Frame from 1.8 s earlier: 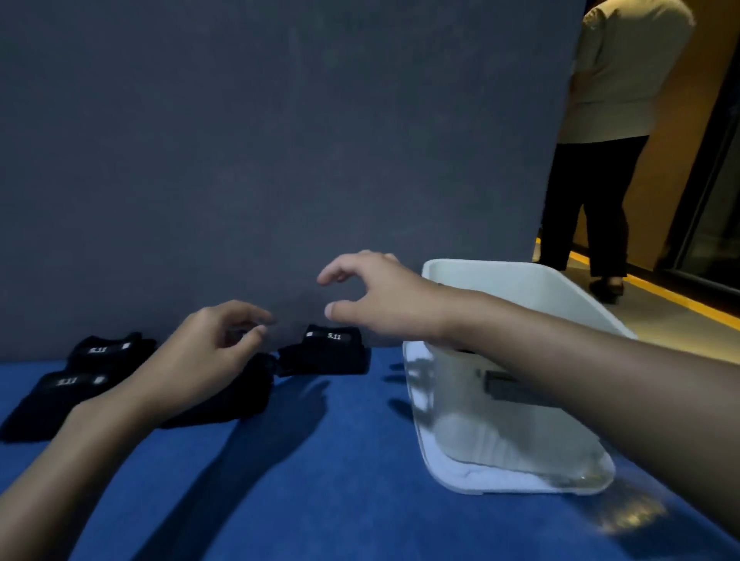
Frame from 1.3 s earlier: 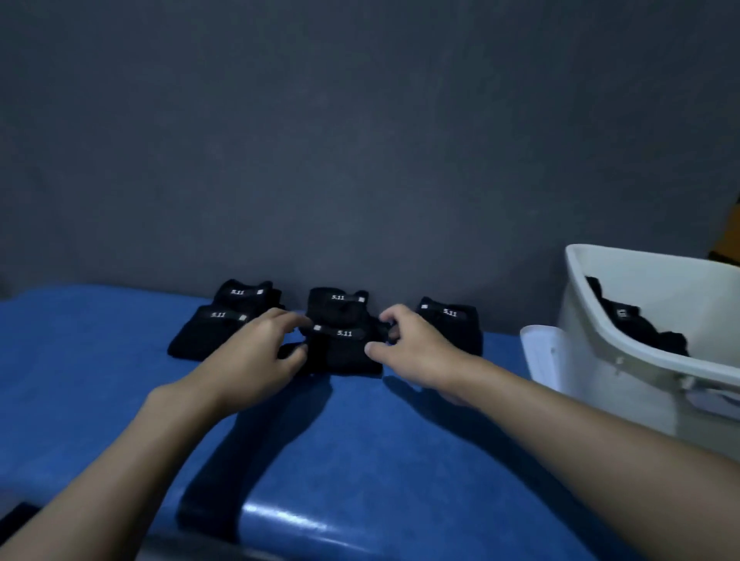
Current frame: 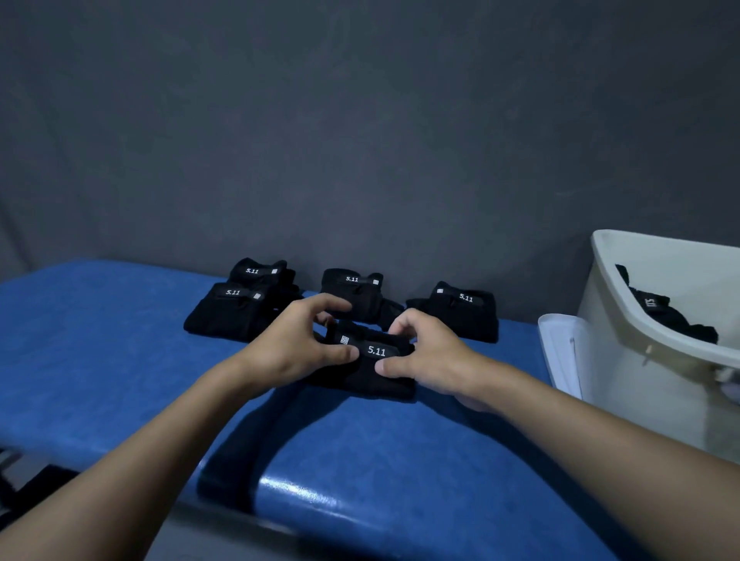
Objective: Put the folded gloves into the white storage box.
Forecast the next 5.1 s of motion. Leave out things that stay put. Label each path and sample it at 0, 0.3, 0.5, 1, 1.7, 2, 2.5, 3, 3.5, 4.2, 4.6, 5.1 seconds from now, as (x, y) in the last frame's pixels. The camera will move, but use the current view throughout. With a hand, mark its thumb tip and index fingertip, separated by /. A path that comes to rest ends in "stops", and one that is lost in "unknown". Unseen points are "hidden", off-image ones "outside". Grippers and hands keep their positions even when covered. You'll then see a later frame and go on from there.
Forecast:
folded black 5.11 gloves: (370, 363) (414, 329) (478, 276) outside outside outside outside (739, 332) (726, 340) (726, 344) outside (724, 321)
left hand: (358, 351)/(354, 305) (395, 318)/(412, 258) (452, 260)/(484, 189) (726, 156)/(652, 107) outside (712, 235)/(715, 192) (637, 248)/(648, 262) (628, 246)/(642, 264) (658, 260)/(649, 264) (654, 259)/(642, 271) (652, 244)/(636, 256) (435, 270)/(438, 277)
right hand: (372, 368)/(389, 340) (399, 331)/(413, 276) (460, 283)/(459, 243) (735, 188)/(735, 174) outside outside (731, 296)/(722, 256) (722, 331)/(699, 277) (718, 347)/(696, 286) (722, 350)/(702, 288) (736, 314)/(722, 262) (503, 259)/(495, 233)

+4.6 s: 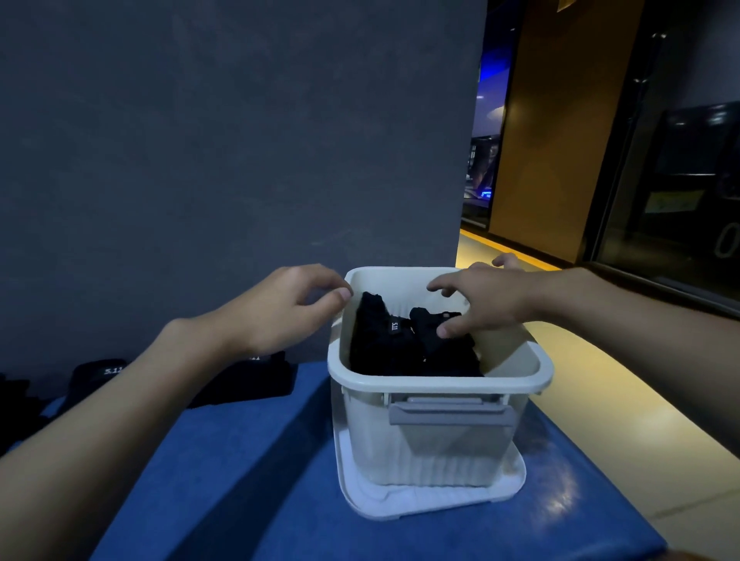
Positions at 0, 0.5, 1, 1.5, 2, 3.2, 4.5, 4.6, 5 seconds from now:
folded black 5.11 gloves: (441, 340) (427, 328) stops
folded black 5.11 gloves: (249, 379) (249, 379) (236, 375) (246, 389) (253, 411) (193, 326) (400, 355) (394, 361) (391, 365)
left hand: (347, 291)/(352, 298) (166, 355)/(178, 359) (184, 380)/(186, 366) (225, 385)/(222, 372) (240, 396)/(226, 367) (188, 295)/(184, 222) (347, 313)/(351, 307) (348, 315)/(352, 306) (348, 324)/(355, 305)
right hand: (429, 327)/(425, 285) (219, 334)/(223, 303) (228, 368)/(271, 335) (235, 374)/(284, 341) (254, 405)/(272, 369) (206, 310)/(211, 261) (395, 355)/(385, 336) (388, 362)/(381, 352) (382, 374)/(366, 343)

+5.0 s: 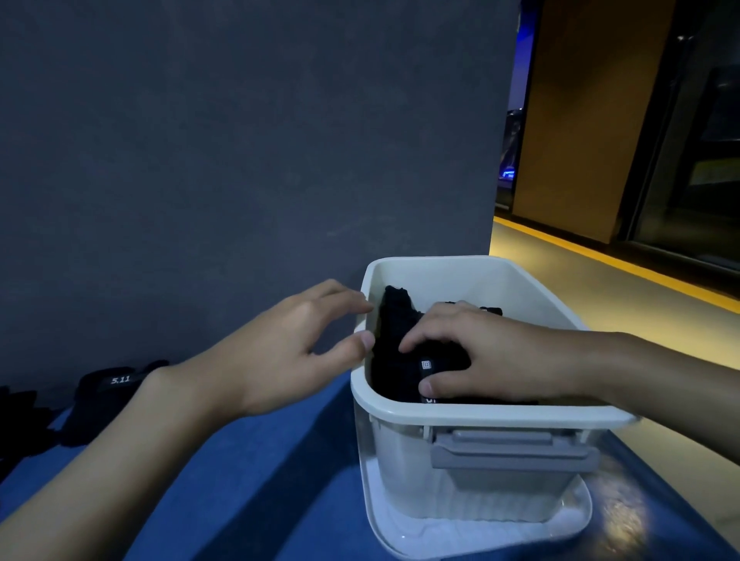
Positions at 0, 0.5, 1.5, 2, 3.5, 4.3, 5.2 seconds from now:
folded black 5.11 gloves: (108, 399) (108, 399) (108, 399) (121, 405) (160, 291) (491, 262) (528, 353)
left hand: (371, 332)/(378, 306) (370, 340)/(375, 303) (148, 349)/(172, 331) (65, 432)/(76, 394) (111, 260)/(85, 239) (473, 203)/(448, 182) (507, 333)/(501, 314)
right hand: (413, 387)/(392, 349) (410, 388)/(390, 338) (264, 314)/(259, 285) (125, 381)/(168, 343) (165, 288)/(172, 261) (529, 243)/(477, 179) (526, 288)/(512, 278)

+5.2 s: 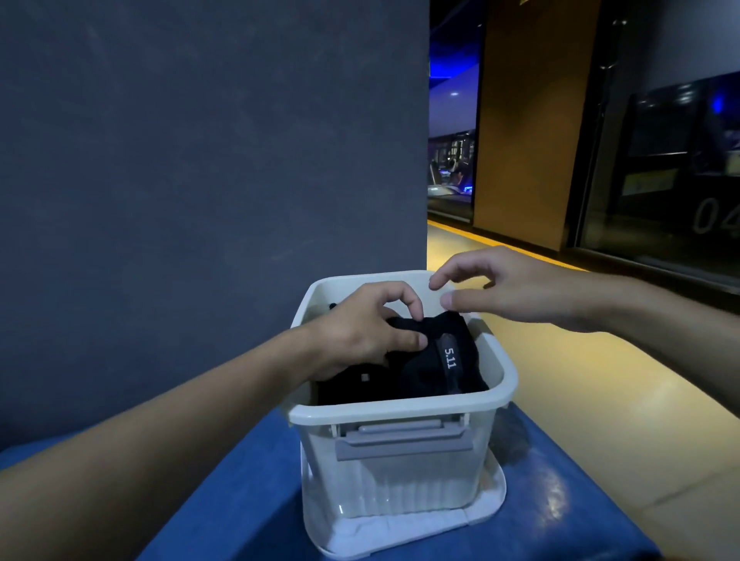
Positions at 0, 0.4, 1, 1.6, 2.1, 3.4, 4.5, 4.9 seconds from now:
folded black 5.11 gloves: (439, 356) (442, 363) (442, 370) (437, 375) (444, 375) stops
folded black 5.11 gloves: hidden hidden hidden hidden hidden outside outside (76, 319)
left hand: (425, 340)/(418, 324) (439, 362)/(435, 338) (435, 375)/(442, 338) (433, 387)/(445, 351) (381, 323)/(384, 294) outside outside (90, 256)/(67, 197)
right hand: (436, 299)/(426, 291) (438, 298)/(430, 283) (438, 308)/(430, 289) (438, 315)/(432, 287) (401, 294)/(395, 287) outside outside (114, 295)/(117, 268)

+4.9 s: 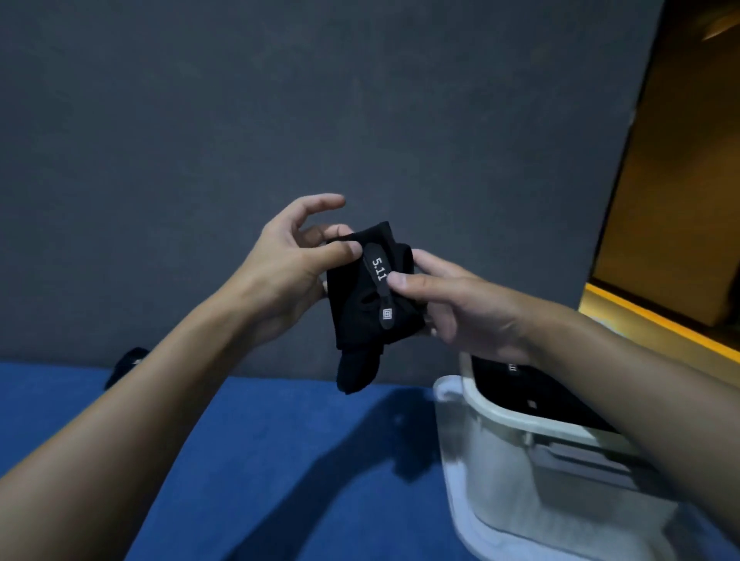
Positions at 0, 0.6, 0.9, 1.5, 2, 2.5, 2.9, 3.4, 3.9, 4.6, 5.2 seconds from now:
folded black 5.11 gloves: (372, 293) (525, 297) (512, 327) (499, 348) (499, 349) (502, 344) (506, 349) stops
folded black 5.11 gloves: (127, 365) (127, 365) (127, 365) (127, 365) (127, 365) (127, 365) (127, 365) (133, 374) (134, 372) (162, 336) (349, 282)
left hand: (358, 248)/(351, 203) (501, 258)/(492, 234) (479, 319)/(486, 315) (470, 321)/(481, 323) (470, 320)/(480, 323) (470, 323)/(478, 323) (329, 304)/(340, 305) (136, 380)/(140, 365) (136, 373)/(120, 362) (173, 318)/(153, 302) (353, 245)/(336, 230)
right hand: (389, 281)/(369, 260) (536, 291)/(543, 244) (521, 314)/(526, 280) (493, 358)/(498, 326) (492, 351)/(508, 328) (493, 343)/(504, 308) (384, 318)/(390, 291) (181, 380)/(208, 356) (150, 369)/(180, 356) (187, 350)/(206, 307) (365, 285)/(371, 220)

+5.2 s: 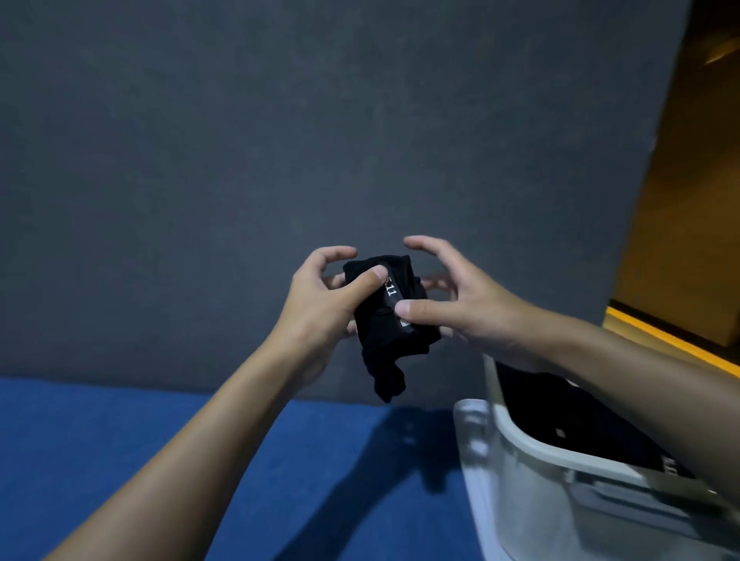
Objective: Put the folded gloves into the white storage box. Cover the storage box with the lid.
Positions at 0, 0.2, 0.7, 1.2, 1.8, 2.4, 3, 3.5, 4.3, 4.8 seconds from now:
folded black 5.11 gloves: (391, 312) (464, 311) (603, 337) (595, 376) (375, 362) stops
white storage box: (607, 468) (607, 468) (607, 468) (607, 468) (607, 468) (615, 458) (432, 421) (348, 439) (328, 439) (328, 439)
white plastic box lid: (478, 474) (478, 474) (478, 474) (478, 474) (478, 474) (478, 474) (478, 474) (478, 474) (565, 501) (593, 481)
left hand: (382, 270)/(363, 253) (469, 266)/(439, 250) (549, 325)/(541, 321) (530, 352)/(535, 352) (526, 348)/(528, 352) (527, 343)/(537, 344) (372, 330)/(385, 321) (297, 357)/(305, 343) (609, 556)/(577, 522) outside/(601, 511)
right hand: (396, 311)/(400, 244) (484, 311)/(477, 261) (614, 336)/(605, 311) (594, 375)/(596, 356) (613, 392)/(607, 352) (626, 379)/(616, 337) (460, 347)/(467, 309) (377, 347)/(386, 325) (646, 525)/(643, 500) (668, 512)/(699, 456)

